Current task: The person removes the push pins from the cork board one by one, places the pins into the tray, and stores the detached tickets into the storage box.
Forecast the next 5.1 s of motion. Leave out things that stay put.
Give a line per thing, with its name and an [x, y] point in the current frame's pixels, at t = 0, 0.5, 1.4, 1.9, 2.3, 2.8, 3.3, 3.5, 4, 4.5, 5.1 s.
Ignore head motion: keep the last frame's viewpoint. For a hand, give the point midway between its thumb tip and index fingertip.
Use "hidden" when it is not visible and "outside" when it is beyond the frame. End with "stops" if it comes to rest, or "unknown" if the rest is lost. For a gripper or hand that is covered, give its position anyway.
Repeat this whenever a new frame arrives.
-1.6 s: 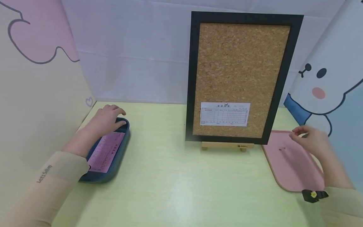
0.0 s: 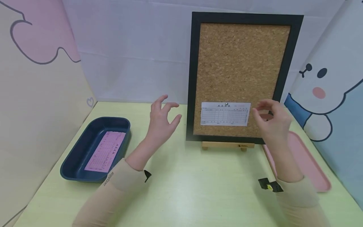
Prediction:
white paper ticket: [225, 114] [225, 114] [225, 114] [222, 114] [221, 114] [222, 114] [223, 114] [221, 114] [215, 113] [206, 111] [194, 108]
small dark push pin: [227, 104] [227, 104] [227, 104] [227, 103] [227, 103] [228, 104] [233, 106] [236, 106] [240, 106] [248, 104] [261, 104]
left hand: [178, 111] [193, 112] [202, 116] [201, 118] [201, 117] [201, 117] [199, 117] [197, 117] [191, 115] [184, 110] [172, 102]
right hand: [256, 106] [235, 106] [228, 105] [228, 105] [227, 105] [229, 106] [234, 107] [236, 107] [242, 106] [251, 104] [263, 103]

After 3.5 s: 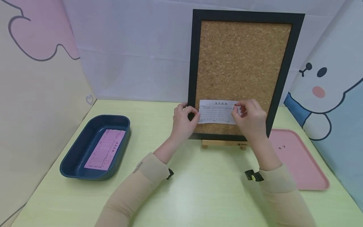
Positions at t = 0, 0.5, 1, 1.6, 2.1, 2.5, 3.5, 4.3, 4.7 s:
white paper ticket: [222, 112] [216, 111] [207, 109] [194, 106] [178, 104] [158, 108] [117, 119] [105, 140] [105, 148]
small dark push pin: [236, 105] [241, 104] [249, 103] [261, 102] [275, 104] [282, 107] [293, 119] [295, 125] [291, 131]
left hand: [198, 115] [191, 114] [184, 108] [172, 100] [158, 94] [143, 90] [108, 99] [101, 118] [103, 127]
right hand: [236, 106] [243, 105] [251, 102] [264, 102] [279, 104] [286, 107] [297, 120] [296, 126] [292, 134]

